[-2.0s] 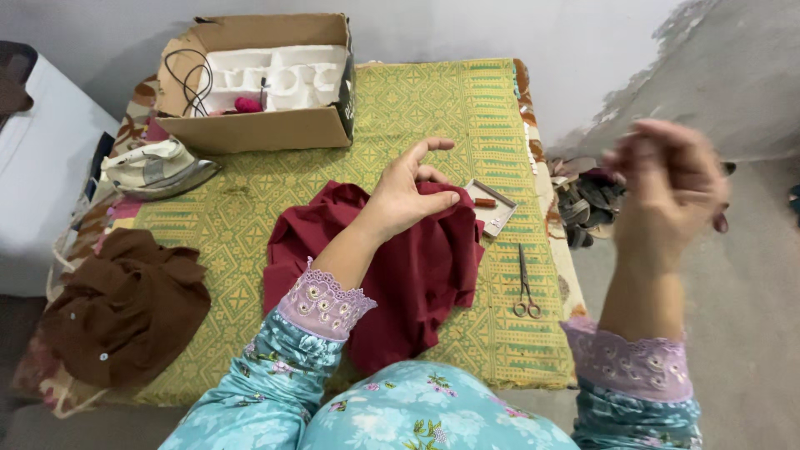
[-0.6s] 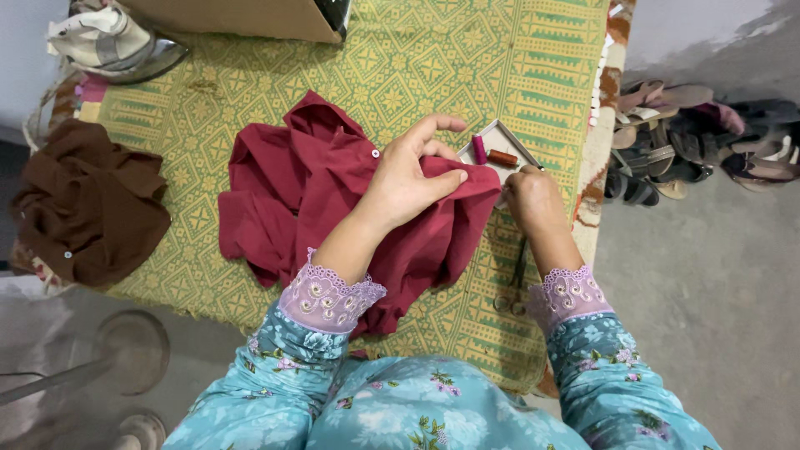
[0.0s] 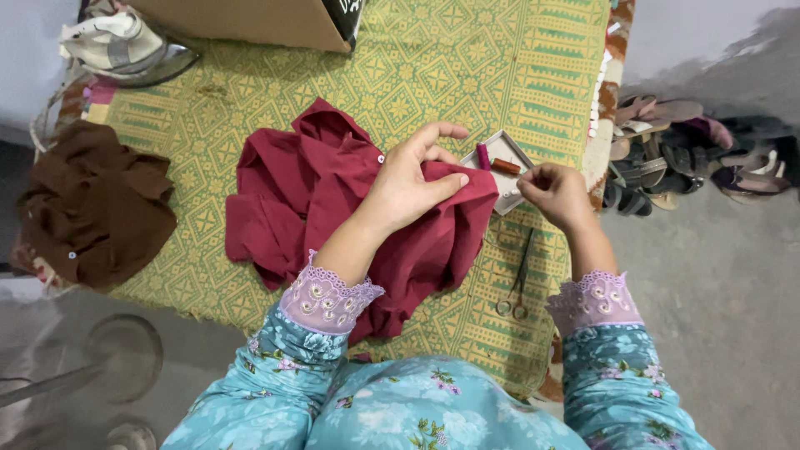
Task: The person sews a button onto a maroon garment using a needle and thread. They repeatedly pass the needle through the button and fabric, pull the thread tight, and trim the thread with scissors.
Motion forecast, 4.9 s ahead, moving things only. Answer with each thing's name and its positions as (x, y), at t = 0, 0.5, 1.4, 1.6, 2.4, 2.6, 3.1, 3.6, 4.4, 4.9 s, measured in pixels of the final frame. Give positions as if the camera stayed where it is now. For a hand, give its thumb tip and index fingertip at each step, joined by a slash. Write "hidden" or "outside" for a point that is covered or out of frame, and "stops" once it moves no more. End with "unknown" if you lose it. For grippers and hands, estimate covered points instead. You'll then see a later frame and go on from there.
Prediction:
maroon garment: (348, 219) (327, 218) (328, 252) (332, 252) (335, 243) (327, 239) (304, 235) (292, 227) (286, 239) (286, 245)
small white button: hidden (519, 161) (452, 165) (449, 165) (422, 163) (415, 139) (415, 41) (395, 6) (388, 48) (390, 53)
needle with red thread: hidden hidden hidden hidden hidden hidden outside outside (400, 38) hidden
left hand: (463, 180)/(463, 134) (445, 178)/(448, 136) (404, 178)/(415, 124) (397, 177)/(414, 120) (411, 162)/(413, 114) (401, 142)/(397, 72) (370, 36)/outside (338, 10)/outside (336, 59)/outside (334, 69)/outside
right hand: (521, 185)/(523, 185) (521, 162)/(519, 162) (458, 171)/(458, 168) (458, 173)/(456, 170) (431, 164)/(433, 158) (466, 137)/(455, 122) (452, 25)/outside (420, 30)/outside (425, 47)/(414, 40) (410, 68)/(404, 63)

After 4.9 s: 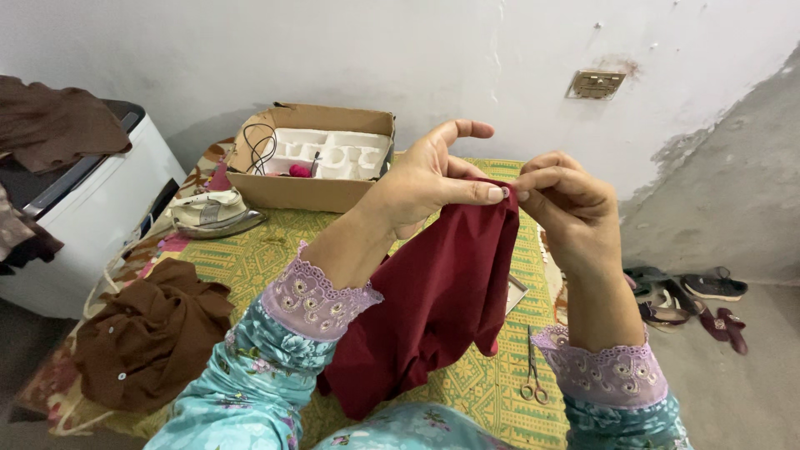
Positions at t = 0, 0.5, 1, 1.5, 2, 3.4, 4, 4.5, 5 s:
small white button: (505, 191) (498, 195) (494, 193) (490, 192) (478, 184) (485, 184) (477, 182) (487, 182) (490, 182)
needle with red thread: hidden hidden hidden (512, 170) hidden (489, 184) (653, 134) (584, 172) (495, 185)
left hand: (493, 192)/(491, 134) (487, 193)/(481, 144) (488, 195)/(478, 146) (484, 194)/(469, 143) (467, 184)/(455, 135) (480, 182)/(462, 135) (471, 183)/(458, 138) (480, 182)/(470, 137) (480, 179)/(468, 136)
right hand: (516, 196)/(518, 191) (512, 195)/(545, 160) (493, 203)/(496, 191) (544, 166)/(545, 172) (727, 143)/(716, 143) (485, 197)/(494, 180) (612, 156)/(617, 173) (625, 145)/(607, 152) (506, 198)/(503, 181)

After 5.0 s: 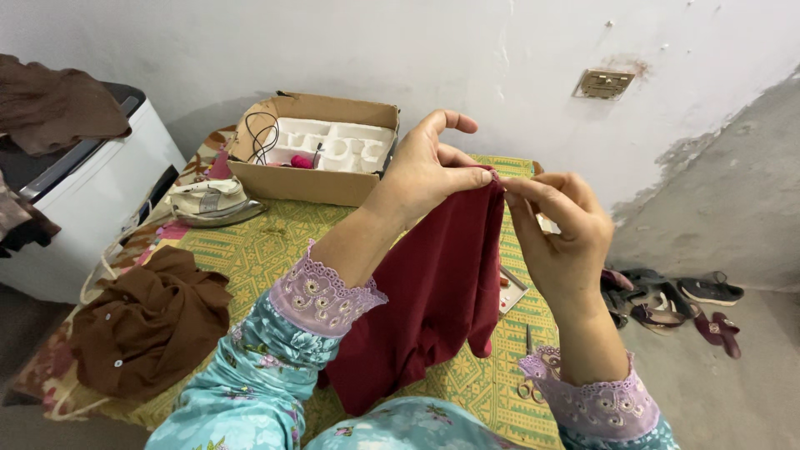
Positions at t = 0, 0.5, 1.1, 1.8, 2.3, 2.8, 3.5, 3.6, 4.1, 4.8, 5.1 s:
needle with red thread: (501, 180) (499, 179) hidden hidden hidden hidden (504, 213) (505, 216) (506, 213) (507, 207) (541, 166)
left hand: (486, 173)/(474, 129) (487, 175)/(478, 126) (482, 180)/(483, 111) (486, 177)/(492, 110) (495, 187)/(487, 131) (489, 186)/(482, 144) (499, 203)/(486, 158) (502, 205)/(491, 160) (502, 202)/(484, 144) stops
right hand: (512, 193)/(510, 176) (506, 199)/(504, 177) (496, 202)/(509, 162) (491, 195)/(493, 178) (503, 191)/(510, 180) (504, 195)/(535, 189) (520, 181)/(512, 184) (516, 183)/(509, 187) (619, 128)/(608, 138) (514, 210)/(510, 205) (563, 157)/(563, 158)

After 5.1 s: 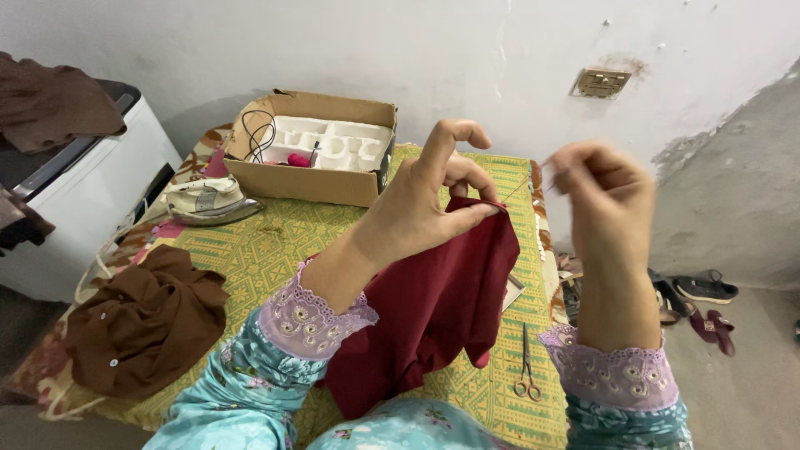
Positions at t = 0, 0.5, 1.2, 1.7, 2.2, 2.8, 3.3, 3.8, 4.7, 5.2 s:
small white button: hidden hidden hidden hidden hidden (500, 211) (499, 205) (502, 213) (503, 203) (500, 192)
needle with red thread: (540, 167) (569, 157) (611, 141) (508, 207) (571, 150) (559, 167) (540, 178) (533, 178) (518, 179) (507, 196)
left hand: (495, 207)/(478, 148) (497, 203)/(482, 141) (498, 208)/(483, 143) (499, 210)/(486, 145) (501, 209)/(486, 146) (493, 214)/(490, 149) (495, 206)/(485, 146) (495, 214)/(494, 151) (495, 198)/(479, 149) (490, 179)/(466, 147)
right hand: (563, 158)/(562, 160) (536, 198)/(518, 189) (621, 135)/(624, 131) (512, 212)/(511, 207) (576, 139)/(583, 144) (564, 144)/(570, 155) (545, 153)/(550, 150) (513, 217)/(512, 212) (533, 167)/(524, 164) (514, 197)/(522, 193)

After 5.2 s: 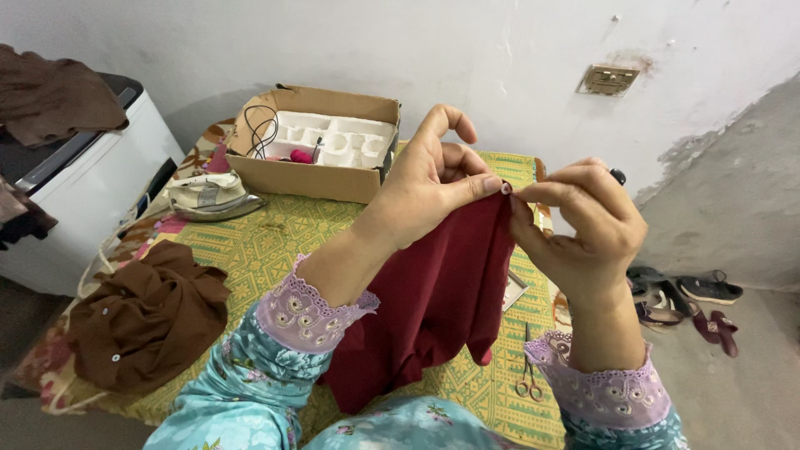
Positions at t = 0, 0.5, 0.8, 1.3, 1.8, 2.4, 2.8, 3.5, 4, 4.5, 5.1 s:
small white button: (506, 189) (502, 183) (500, 184) (504, 201) (508, 206) (500, 194) (501, 196) (505, 194) (503, 190) (504, 198) (511, 189)
needle with red thread: (514, 193) (530, 176) (540, 167) (556, 151) hidden hidden hidden hidden hidden hidden hidden
left hand: (497, 176)/(473, 142) (492, 169)/(470, 134) (491, 171)/(476, 132) (502, 207)/(496, 142) (502, 203)/(500, 141) (494, 191)/(484, 139) (491, 191)/(484, 139) (490, 185)/(485, 140) (486, 180)/(480, 135) (486, 188)/(489, 152) (494, 177)/(472, 130)
right hand: (521, 194)/(529, 190) (554, 177)/(556, 163) (514, 192)/(510, 181) (550, 178)/(540, 167) (522, 200)/(521, 185) (522, 208)/(518, 201) (525, 204)/(519, 200) (522, 204)/(523, 201) (530, 201)/(523, 199) (530, 206)/(528, 199) (527, 198)/(524, 196)

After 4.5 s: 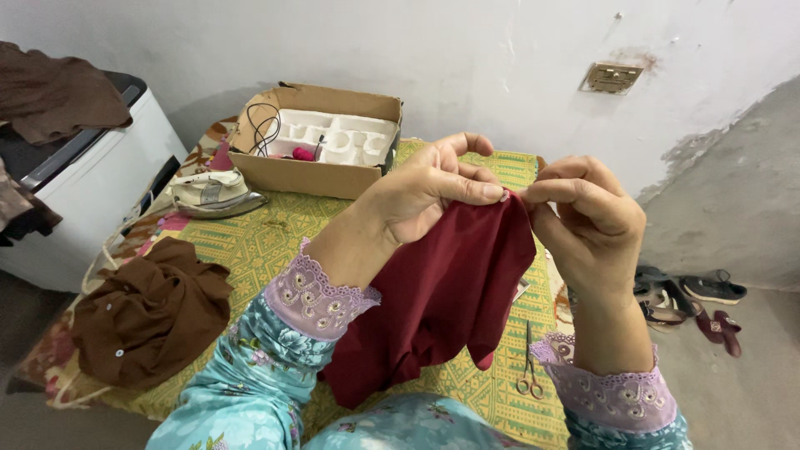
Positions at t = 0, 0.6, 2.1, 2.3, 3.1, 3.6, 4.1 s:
maroon garment: (432, 297) (433, 294) (435, 295) (434, 295) (434, 298) (428, 300) (421, 284)
small white button: (505, 196) (512, 187) (514, 193) (514, 192) (511, 191) (494, 175) (479, 161)
left hand: (487, 186)/(491, 150) (495, 176)/(473, 129) (495, 182)/(475, 138) (493, 180)/(476, 140) (490, 182)/(474, 147) (494, 177)/(468, 143) (473, 154)/(442, 120)
right hand: (532, 205)/(529, 198) (528, 197)/(525, 194) (527, 198)/(526, 192) (526, 200)/(530, 191) (524, 198)/(551, 157) (503, 185)/(511, 187) (737, 142)/(722, 144)

